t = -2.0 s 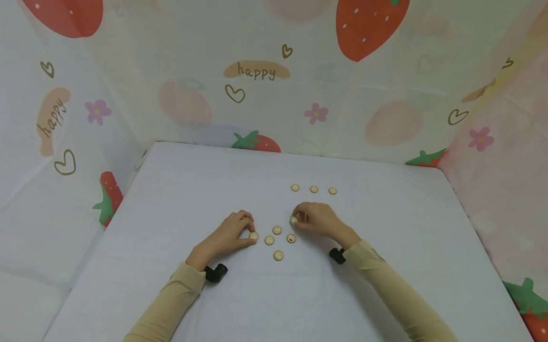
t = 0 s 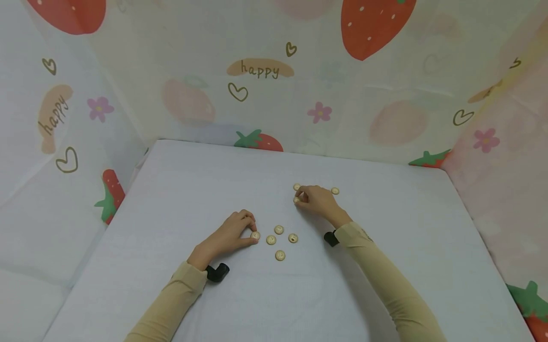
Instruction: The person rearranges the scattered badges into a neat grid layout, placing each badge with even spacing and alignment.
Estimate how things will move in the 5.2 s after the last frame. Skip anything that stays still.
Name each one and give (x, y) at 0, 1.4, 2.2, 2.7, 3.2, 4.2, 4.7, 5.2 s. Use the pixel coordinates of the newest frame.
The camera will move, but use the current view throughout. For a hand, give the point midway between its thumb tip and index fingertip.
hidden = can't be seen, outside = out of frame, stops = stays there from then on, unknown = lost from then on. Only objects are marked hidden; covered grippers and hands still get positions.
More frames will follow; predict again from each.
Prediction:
right hand: (292, 198) (294, 197) (294, 197) (295, 199) (294, 205) (291, 226) (289, 234) (289, 235)

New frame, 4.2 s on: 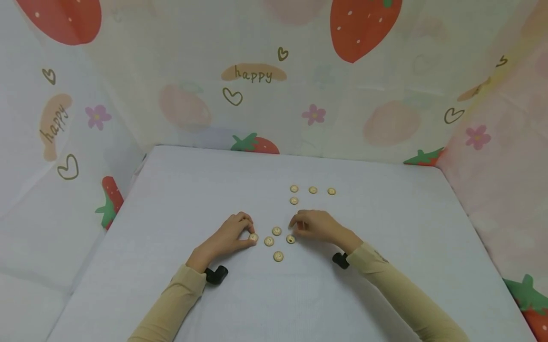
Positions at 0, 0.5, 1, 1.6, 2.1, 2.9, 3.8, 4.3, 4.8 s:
round gold badge with dark spot: (291, 239) (291, 239) (290, 241) (291, 237) (299, 224) (312, 211) (313, 203) stops
right hand: (288, 226) (287, 235) (286, 235) (287, 232) (295, 221) (308, 209) (309, 201) stops

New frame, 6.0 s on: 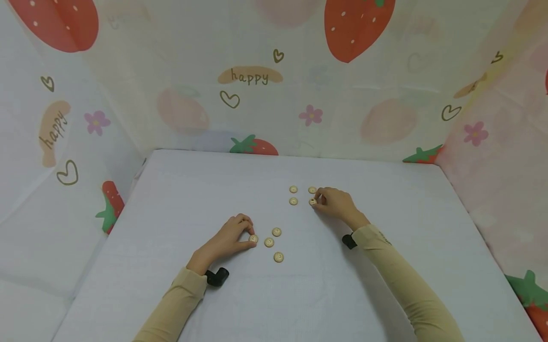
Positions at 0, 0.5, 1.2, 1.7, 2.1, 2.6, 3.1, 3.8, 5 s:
right hand: (309, 200) (308, 200) (308, 200) (310, 200) (310, 201) (306, 203) (305, 203) (306, 203) (293, 220)

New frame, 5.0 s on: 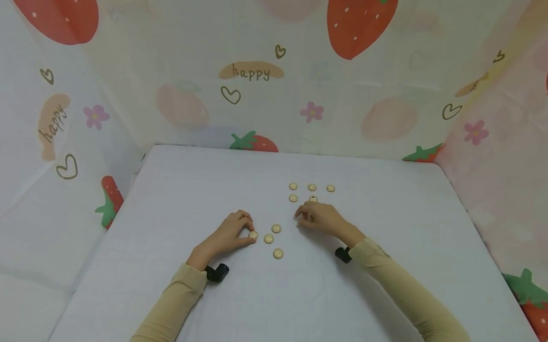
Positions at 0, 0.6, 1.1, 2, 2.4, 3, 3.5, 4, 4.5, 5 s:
round gold badge: (278, 254) (278, 254) (278, 254) (278, 254) (278, 255) (277, 255) (277, 255) (280, 252) (284, 246) (294, 238)
right hand: (293, 217) (282, 231) (277, 241) (274, 248) (274, 249) (274, 250) (274, 250) (277, 246) (282, 241) (291, 235)

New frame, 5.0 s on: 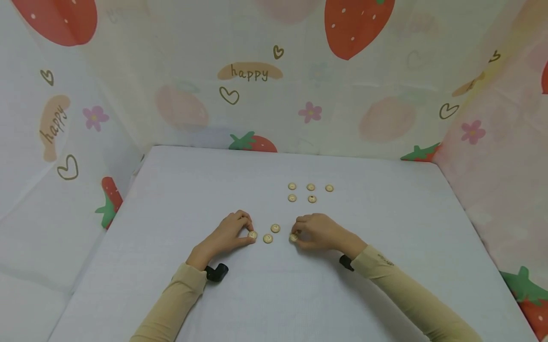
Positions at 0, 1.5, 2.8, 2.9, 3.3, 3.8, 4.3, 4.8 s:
round gold badge: (293, 237) (328, 215) (331, 204) (331, 203) stops
right hand: (290, 234) (322, 214) (325, 202) stops

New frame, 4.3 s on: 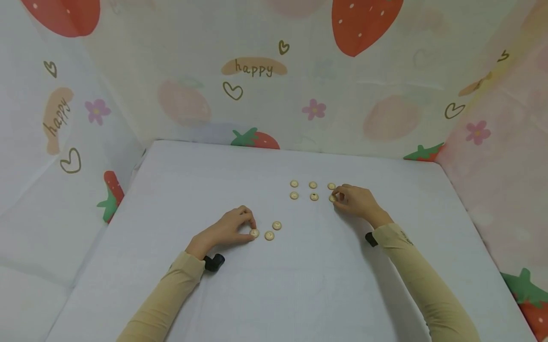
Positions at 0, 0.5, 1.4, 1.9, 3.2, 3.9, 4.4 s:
right hand: (327, 198) (326, 197) (313, 200) (298, 209) (272, 223) (274, 223) (282, 220)

